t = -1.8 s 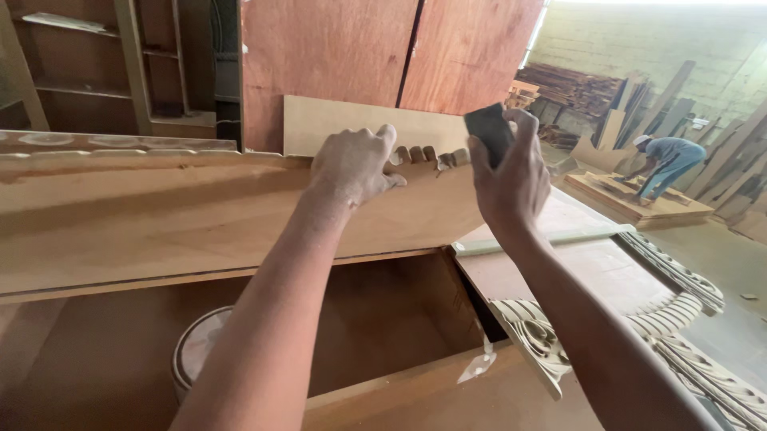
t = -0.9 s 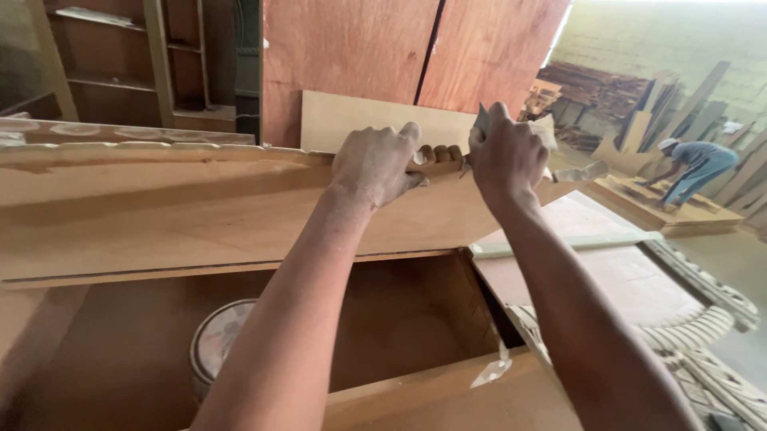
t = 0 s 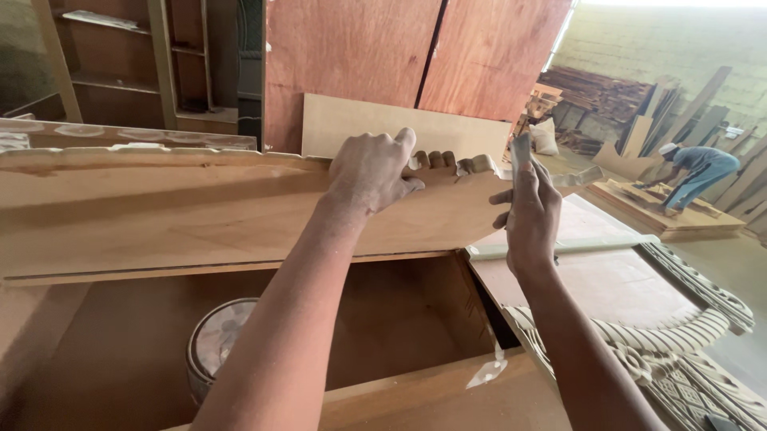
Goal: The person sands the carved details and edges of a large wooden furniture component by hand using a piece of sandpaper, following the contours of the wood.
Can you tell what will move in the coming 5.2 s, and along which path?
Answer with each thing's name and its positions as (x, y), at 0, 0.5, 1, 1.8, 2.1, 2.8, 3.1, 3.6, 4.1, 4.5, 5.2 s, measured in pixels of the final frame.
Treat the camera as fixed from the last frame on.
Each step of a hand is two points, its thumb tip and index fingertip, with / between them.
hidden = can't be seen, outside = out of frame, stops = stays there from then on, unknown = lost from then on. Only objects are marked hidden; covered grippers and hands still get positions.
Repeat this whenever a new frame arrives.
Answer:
folded dark sandpaper piece: (521, 153) (462, 158) (461, 155) (474, 151) (477, 156) (496, 174) (487, 162) (453, 153) (451, 161) (448, 163) (442, 150)
wooden lid panel with carved rope and flower edge: (258, 213) (263, 212) (266, 212) (267, 216) (269, 216) (269, 218) (271, 215) (277, 216) (281, 216) (283, 213) (296, 214)
left hand: (421, 191)/(397, 152) (420, 188)/(397, 149) (422, 192)/(396, 154) (423, 191)/(398, 156) (424, 192)/(397, 153) (424, 187)/(392, 147) (422, 185)/(394, 144) (416, 184)/(387, 146) (413, 184)/(387, 142) (411, 185)/(381, 143) (408, 182)/(378, 148)
right hand: (525, 166)/(515, 145) (467, 164)/(468, 150) (459, 164)/(462, 142) (474, 193)/(460, 146) (484, 195)/(464, 150) (516, 208)/(488, 178) (495, 202)/(467, 155) (466, 162)/(455, 146) (468, 171)/(447, 167) (468, 164)/(446, 179) (453, 159)/(437, 146)

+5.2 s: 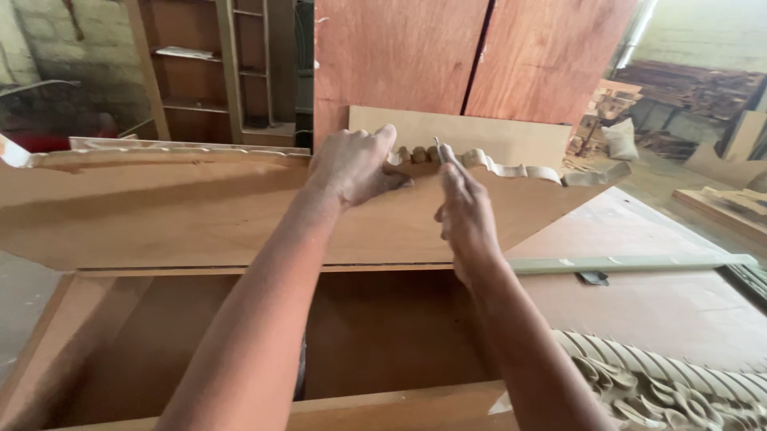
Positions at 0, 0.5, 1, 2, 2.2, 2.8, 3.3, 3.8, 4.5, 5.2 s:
folded dark sandpaper piece: (442, 153) (432, 151) (454, 206) (416, 145) (414, 186) (455, 170) (431, 173) (420, 180) (437, 153) (427, 158)
wooden lid panel with carved rope and flower edge: (294, 215) (292, 219) (290, 216) (291, 214) (292, 214) (291, 219) (246, 221) (234, 219) stops
left hand: (408, 186)/(377, 151) (401, 193)/(373, 155) (397, 188)/(366, 150) (393, 190)/(360, 156) (389, 194)/(360, 156) (411, 204)/(379, 163) (402, 203)/(375, 167) (395, 199)/(376, 167) (401, 202)/(379, 166) (405, 199)/(382, 166)
right hand: (451, 162)/(440, 148) (430, 158)/(432, 164) (466, 219)/(451, 199) (418, 166)/(420, 141) (414, 219)/(419, 178) (454, 189)/(470, 157) (424, 172)/(439, 173) (412, 167)/(426, 179) (435, 157)/(455, 152) (425, 169)/(432, 172)

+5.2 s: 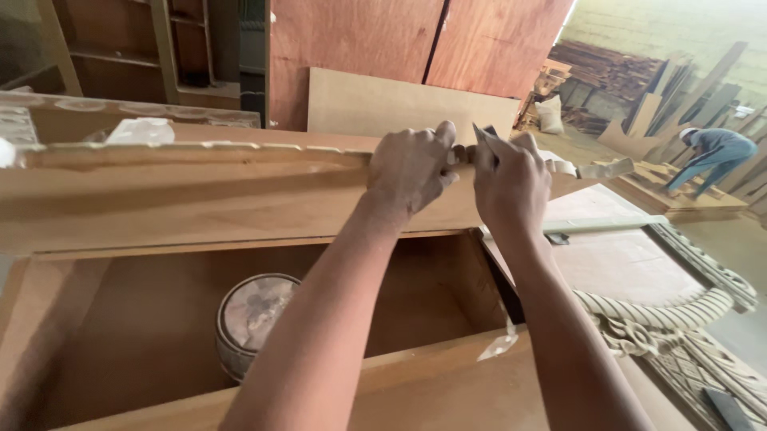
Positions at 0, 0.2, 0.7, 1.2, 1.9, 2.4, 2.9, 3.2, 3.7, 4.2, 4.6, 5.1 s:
folded dark sandpaper piece: (487, 140) (491, 166) (481, 156) (479, 144) (493, 164) (497, 146) (486, 165) (484, 164) (475, 144) (474, 151) (524, 178) (486, 139)
right hand: (487, 151)/(488, 153) (494, 168)/(496, 156) (477, 168)/(479, 143) (484, 145)/(471, 144) (478, 171)/(497, 152) (484, 152)/(487, 154) (485, 148)/(476, 145) (482, 160)/(475, 140) (479, 156)/(472, 143) (477, 165)/(465, 143) (513, 220)/(508, 167) (503, 179)/(475, 139)

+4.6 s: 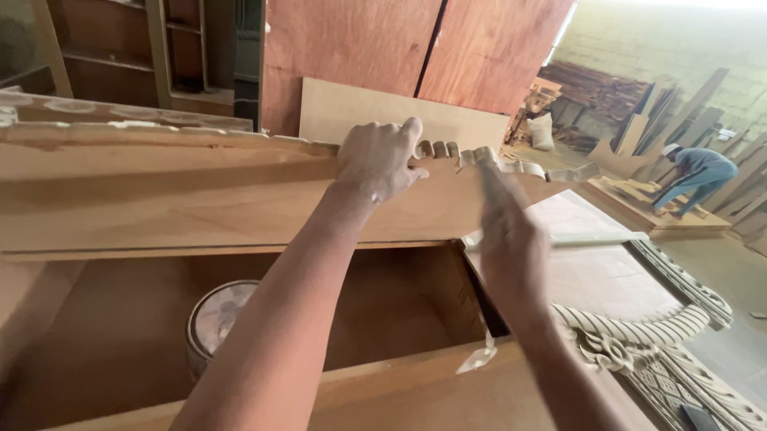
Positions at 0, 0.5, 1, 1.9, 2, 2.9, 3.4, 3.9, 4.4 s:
folded dark sandpaper piece: (489, 182) (456, 145) (451, 137) (453, 139) (456, 142) (470, 130) (459, 119) (483, 374) outside
wooden lid panel with carved rope and flower edge: (264, 195) (253, 195) (252, 194) (245, 194) (244, 191) (244, 192) (249, 198) (248, 229) (249, 378)
left hand: (429, 177)/(409, 141) (429, 174)/(409, 141) (432, 175)/(416, 140) (427, 173)/(410, 137) (427, 172)/(410, 138) (431, 171)/(416, 138) (428, 171)/(412, 138) (415, 210)/(416, 179) outside/(398, 398)
right hand: (479, 222)/(475, 172) (471, 184)/(445, 144) (464, 180)/(441, 131) (457, 193)/(444, 138) (466, 192)/(444, 142) (471, 171)/(456, 122) (454, 166)/(444, 116) (492, 409)/(476, 359) outside

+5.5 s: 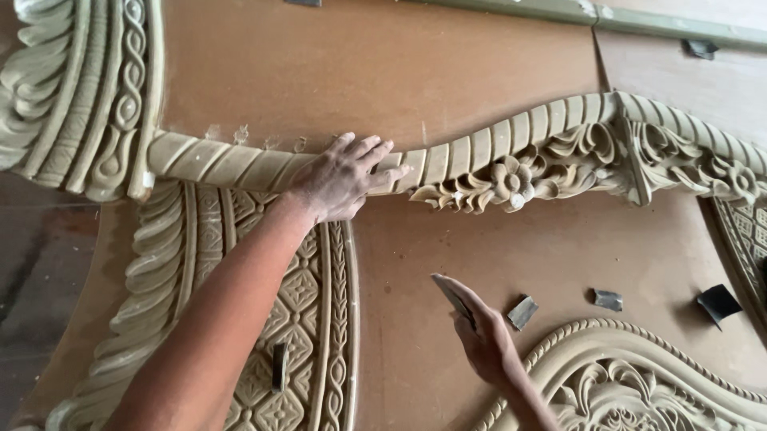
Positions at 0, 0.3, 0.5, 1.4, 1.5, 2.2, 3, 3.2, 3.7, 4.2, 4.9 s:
folded dark sandpaper piece: (455, 299) (457, 252) (452, 222) (447, 217) (477, 189) (449, 213) (455, 217) (481, 171) (488, 150) (440, 268) (449, 213)
wooden lid panel with carved rope and flower edge: (330, 90) (336, 134) stops
right hand: (460, 310)/(456, 273) (486, 251)/(460, 236) (482, 218)/(460, 210) (484, 214)/(463, 211) (503, 205)/(479, 201) (474, 228)/(451, 209) (498, 193)/(478, 181) (503, 198)/(481, 187) (492, 197)/(467, 186) (441, 277)/(437, 253) (430, 223)/(439, 227)

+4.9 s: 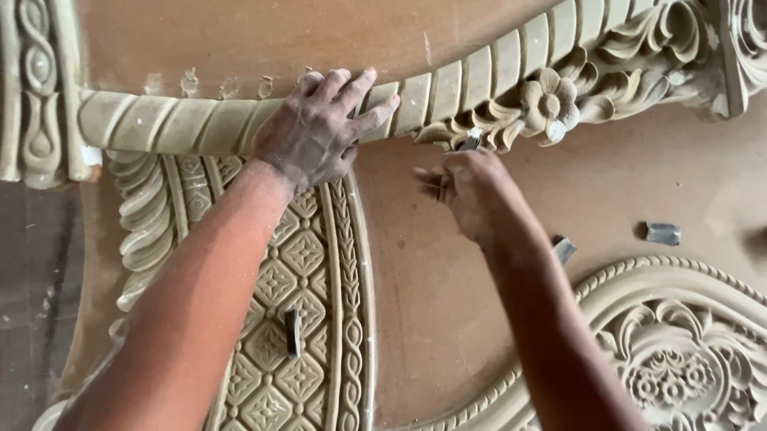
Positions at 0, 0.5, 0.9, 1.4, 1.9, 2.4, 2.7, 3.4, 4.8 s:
folded dark sandpaper piece: (463, 152) (463, 146) (466, 159) (478, 220) (488, 238) (446, 191) (458, 143) (441, 136) (429, 125)
left hand: (353, 143)/(397, 99) (353, 127)/(398, 96) (356, 128)/(403, 97) (360, 135)/(402, 101) (357, 132)/(400, 103) (356, 132)/(401, 97) (356, 120)/(400, 92) (359, 124)/(409, 125) (355, 118)/(407, 122)
right hand: (438, 168)/(450, 174) (443, 176)/(440, 161) (443, 181)/(448, 166) (448, 195)/(451, 177) (472, 267)/(474, 217) (492, 217)/(439, 206) (489, 172)/(457, 152) (480, 170)/(491, 163) (460, 173)/(471, 171)

